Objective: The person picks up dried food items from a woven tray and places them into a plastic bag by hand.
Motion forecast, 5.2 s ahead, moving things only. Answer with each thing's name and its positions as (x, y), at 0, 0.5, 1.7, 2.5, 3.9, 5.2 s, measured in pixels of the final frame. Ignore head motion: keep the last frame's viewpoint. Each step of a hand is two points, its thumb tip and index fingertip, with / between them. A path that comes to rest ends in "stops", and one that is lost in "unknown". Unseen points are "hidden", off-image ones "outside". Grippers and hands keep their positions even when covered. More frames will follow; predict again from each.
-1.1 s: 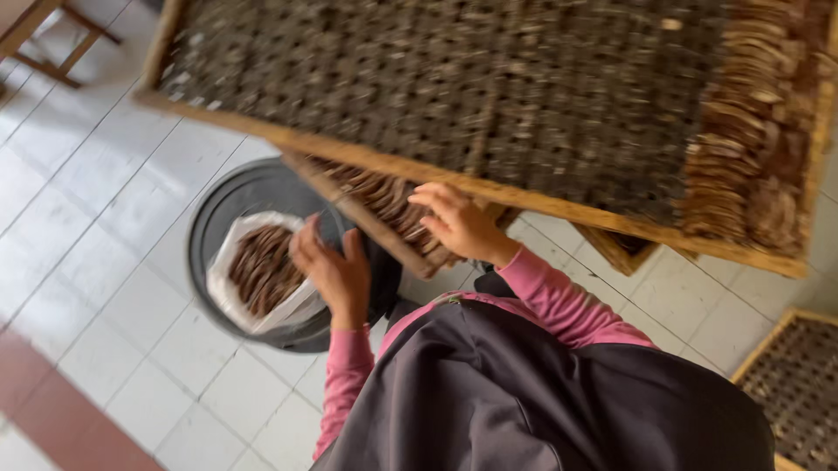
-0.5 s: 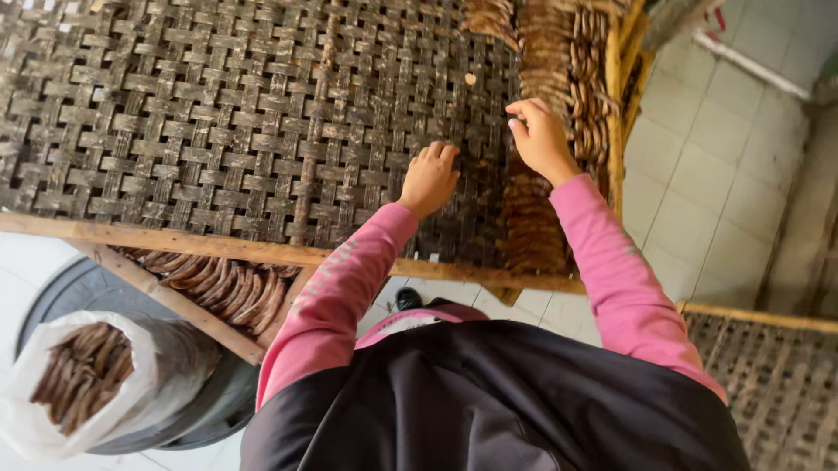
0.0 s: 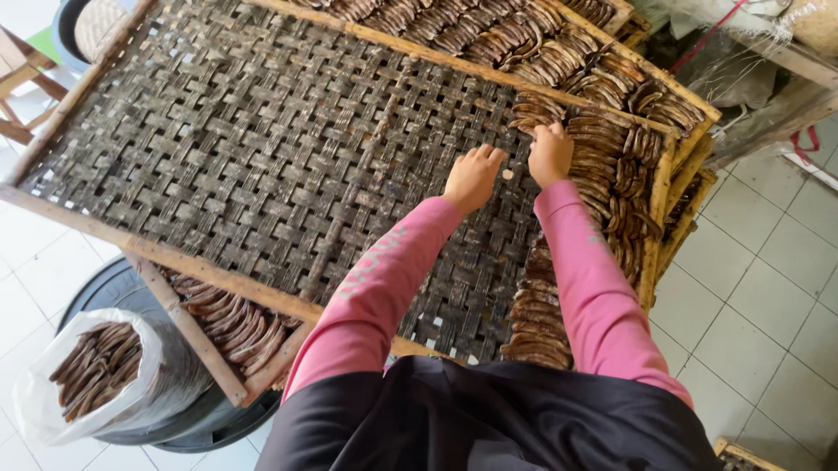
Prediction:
bunch of brown dried banana strips: (534, 113) (541, 105) (551, 88) (615, 125) outside outside
left hand: (487, 174)/(502, 156) (521, 134)/(535, 116) (524, 85)/(519, 74) (535, 102)/(547, 87) (74, 436)/(51, 461) (39, 428)/(23, 423)
right hand: (536, 143)/(535, 135) (567, 125)/(565, 115) (559, 110)/(564, 96) (613, 142)/(610, 130) (129, 377)/(125, 371) (55, 409)/(56, 405)

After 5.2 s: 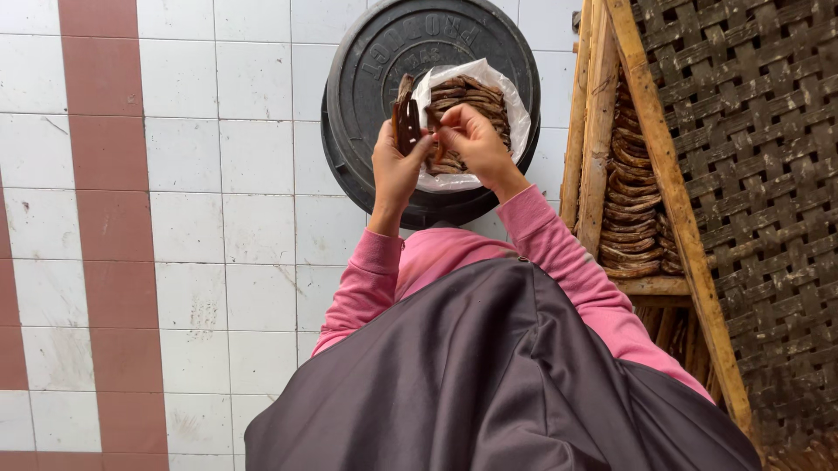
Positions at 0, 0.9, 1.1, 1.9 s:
bunch of brown dried banana strips: (406, 115) (403, 127) (392, 119) (435, 109)
left hand: (424, 136)/(411, 118) (404, 155)/(391, 120) (411, 136)/(384, 115) (441, 121)/(441, 102)
right hand: (440, 130)/(440, 127) (435, 143)/(431, 140) (432, 161)/(428, 160) (450, 128)/(450, 101)

